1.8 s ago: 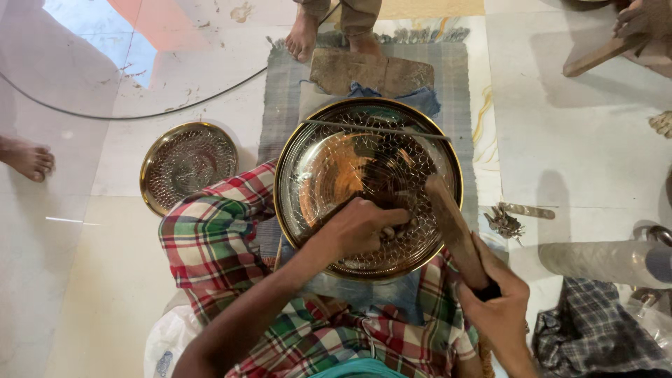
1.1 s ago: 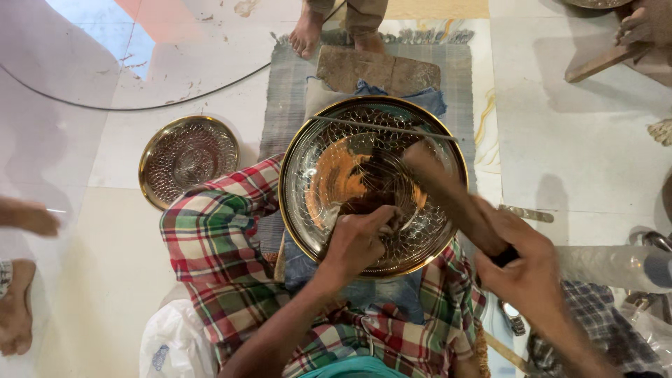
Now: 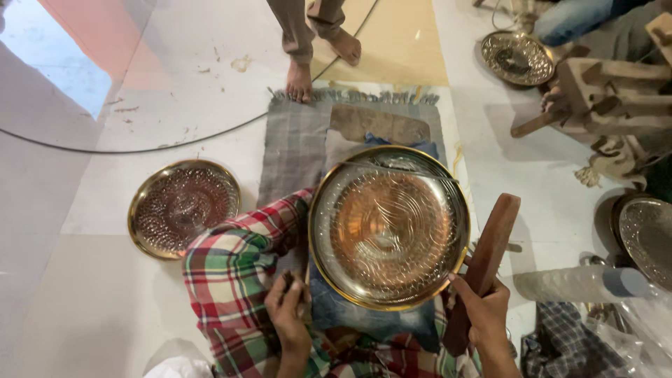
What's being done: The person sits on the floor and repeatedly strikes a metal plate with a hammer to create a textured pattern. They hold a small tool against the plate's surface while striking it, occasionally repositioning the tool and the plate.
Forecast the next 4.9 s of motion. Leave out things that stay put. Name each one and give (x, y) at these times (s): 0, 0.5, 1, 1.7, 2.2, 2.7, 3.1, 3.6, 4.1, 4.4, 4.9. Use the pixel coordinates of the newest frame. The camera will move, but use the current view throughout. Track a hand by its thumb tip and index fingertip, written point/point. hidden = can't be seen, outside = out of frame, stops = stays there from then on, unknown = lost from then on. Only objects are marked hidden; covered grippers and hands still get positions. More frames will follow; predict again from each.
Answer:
wooden mallet stick: (483, 271) (484, 258) (470, 262) (467, 287) (428, 299) (464, 282) (448, 264) (450, 224) (463, 274) (445, 305) (452, 297)
small metal chisel: (294, 286) (301, 286) (304, 279) (348, 240) (353, 226) (381, 228) (325, 227) (333, 239) (396, 232) (400, 242) (411, 251)
large engraved brass plate: (388, 228) (401, 234) (388, 232) (376, 222) (373, 229) (380, 230) (378, 229) (374, 224) (379, 227) (386, 225) (386, 225)
left hand: (294, 281)/(302, 285) (312, 277)/(310, 287) (315, 285)/(318, 269) (353, 251)/(353, 232) (360, 236)/(358, 218) (380, 241)/(395, 226) (326, 228)/(330, 217) (332, 250)/(343, 244) (393, 244)/(407, 233) (389, 251)/(413, 235) (397, 254)/(422, 247)
right hand: (451, 275)/(458, 274) (450, 262)/(467, 257) (440, 270)/(448, 271) (437, 298)/(447, 277) (412, 326)/(425, 294) (428, 303)/(440, 289) (422, 289)/(428, 289) (443, 244)/(444, 229) (435, 289)/(442, 282) (425, 333)/(447, 307) (441, 334)/(465, 299)

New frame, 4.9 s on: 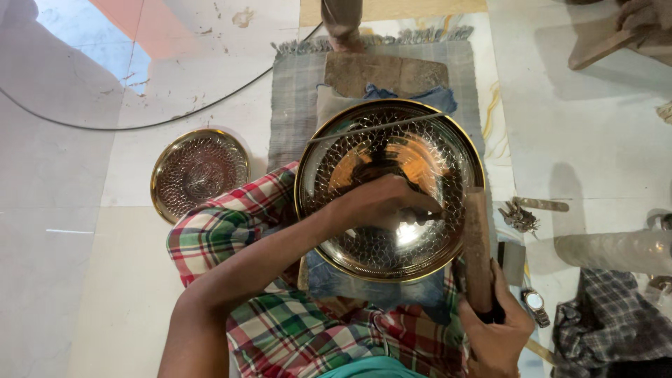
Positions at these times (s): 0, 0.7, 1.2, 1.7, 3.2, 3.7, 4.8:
wooden mallet stick: (478, 262) (503, 274) (477, 253) (459, 214) (469, 204) (436, 187) (457, 282)
small metal chisel: (428, 215) (427, 217) (408, 203) (400, 209) (393, 206) (379, 207) (430, 219)
left hand: (413, 218)/(441, 211) (409, 222)/(444, 212) (400, 208)/(417, 193) (394, 210)/(413, 194) (383, 211)/(398, 199) (371, 217)/(381, 197) (412, 223)/(434, 227)
right hand: (463, 300)/(492, 264) (478, 304)/(510, 265) (470, 295)/(493, 251) (491, 256)/(472, 202) (489, 254)/(488, 200) (473, 234)/(453, 173) (448, 315)/(470, 282)

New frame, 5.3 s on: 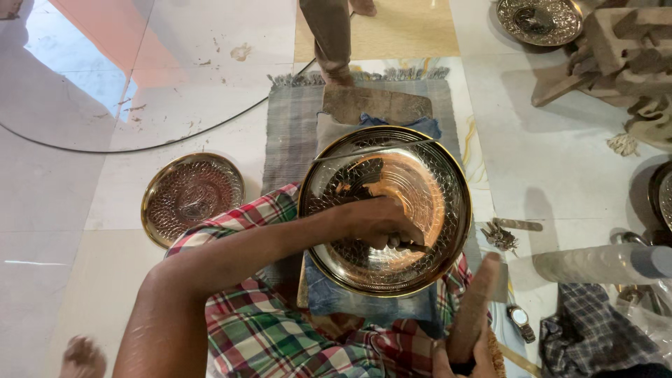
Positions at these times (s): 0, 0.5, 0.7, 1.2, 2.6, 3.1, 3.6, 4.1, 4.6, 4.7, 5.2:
wooden mallet stick: (470, 315) (453, 309) (448, 308) (454, 281) (447, 307) (444, 290) (449, 266) (423, 207) (420, 221) (448, 214) (441, 300)
small metal chisel: (412, 247) (416, 232) (419, 237) (406, 232) (406, 238) (403, 234) (385, 225) (371, 224) (373, 226) (382, 225) (400, 237)
left hand: (393, 242)/(417, 247) (393, 234)/(423, 230) (394, 235)/(421, 236) (390, 239)/(412, 233) (385, 242)/(414, 234) (391, 242)/(414, 237) (376, 231)/(391, 223) (360, 233)/(375, 212) (364, 233)/(386, 217) (366, 238)/(387, 224) (384, 239)/(412, 238)
right hand: (437, 338)/(467, 300) (439, 344)/(462, 305) (436, 345)/(457, 305) (463, 323)/(482, 284) (426, 341)/(454, 305) (438, 328)/(463, 289) (451, 312)/(463, 265) (440, 252)/(437, 200) (446, 259)/(434, 207) (446, 260)/(450, 209) (434, 341)/(456, 301)

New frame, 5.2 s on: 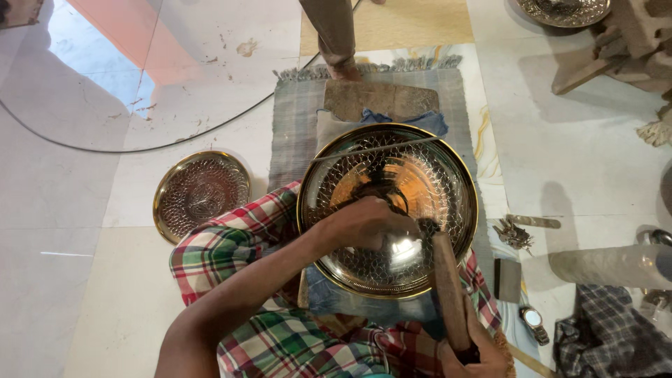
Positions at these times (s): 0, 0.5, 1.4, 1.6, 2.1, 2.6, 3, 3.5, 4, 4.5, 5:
wooden mallet stick: (450, 298) (473, 307) (441, 238) (426, 220) (416, 198) (457, 298) (460, 315) (451, 311) (448, 301) (453, 286) (456, 251)
small metal chisel: (407, 235) (416, 244) (386, 225) (370, 226) (364, 224) (409, 240) (410, 253) (406, 243) (407, 227) (408, 230) (394, 224)
left hand: (390, 236)/(419, 236) (397, 243)/(424, 242) (375, 234)/(395, 215) (362, 235)/(374, 214) (360, 241)/(364, 215) (387, 236)/(418, 242) (394, 247)/(413, 255) (391, 247)/(419, 250) (385, 229)/(420, 225) (383, 230)/(417, 226) (376, 229)/(409, 215)
right hand: (443, 340)/(466, 299) (454, 340)/(483, 305) (466, 274)/(475, 224) (465, 258)/(448, 194) (447, 241)/(431, 184) (445, 335)/(473, 298) (437, 344)/(468, 313) (439, 343)/(467, 312) (442, 341)/(465, 301) (446, 328)/(472, 288) (463, 296)/(483, 256)

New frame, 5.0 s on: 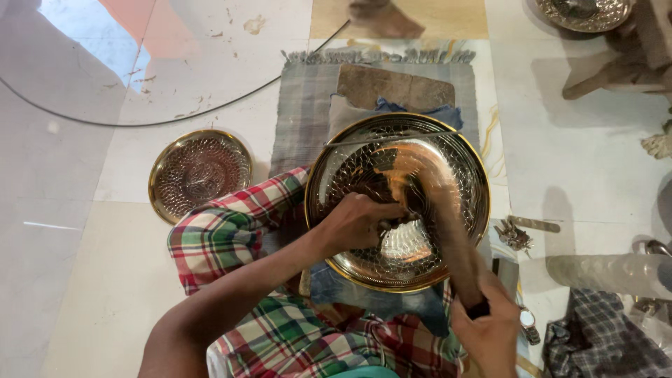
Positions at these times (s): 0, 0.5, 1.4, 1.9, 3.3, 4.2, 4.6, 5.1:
wooden mallet stick: (456, 249) (461, 245) (472, 269) (476, 295) (488, 252) (473, 227) (456, 182) (457, 219)
small metal chisel: (397, 218) (373, 207) (426, 199) (429, 219) (417, 221) (394, 214) (389, 205) (406, 206)
left hand: (378, 222)/(412, 210) (364, 204)/(381, 198) (409, 210)/(436, 198) (400, 219)/(440, 215) (391, 222)/(429, 213) (383, 219)/(397, 204) (382, 210)/(393, 194) (396, 208)/(422, 198)
right hand: (460, 294)/(483, 255) (465, 287)/(484, 244) (445, 289)/(455, 276) (455, 328)/(478, 296) (488, 295)/(498, 247) (476, 268)/(490, 221) (491, 233)/(467, 166) (484, 265)/(483, 215)

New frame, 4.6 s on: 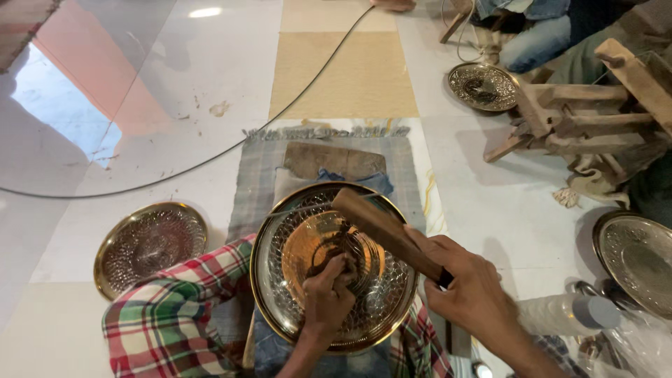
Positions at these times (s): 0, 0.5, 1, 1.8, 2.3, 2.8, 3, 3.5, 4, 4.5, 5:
wooden mallet stick: (395, 238) (407, 274) (428, 324) (438, 323) (446, 323) (432, 296) (429, 285) (406, 274) (386, 255) (433, 308) (444, 278)
small metal chisel: (344, 265) (358, 264) (374, 265) (378, 273) (372, 273) (365, 270) (363, 269) (340, 276) (313, 269) (289, 280) (365, 242)
left hand: (338, 270)/(347, 253) (349, 267)/(371, 255) (357, 268)/(381, 262) (362, 275)/(391, 268) (347, 279)/(383, 271) (344, 282)/(374, 262) (342, 280)/(371, 260) (337, 286)/(349, 266) (317, 271)/(323, 264) (298, 290)/(294, 274) (359, 251)/(372, 243)
right hand: (432, 284)/(402, 223) (437, 318)/(428, 267) (414, 362)/(437, 318) (439, 365)/(462, 327) (430, 359)/(447, 316) (438, 341)/(446, 289) (441, 331)/(443, 282) (432, 306)/(414, 243) (422, 297)/(403, 240) (407, 324)/(415, 328) (416, 300)/(423, 287)

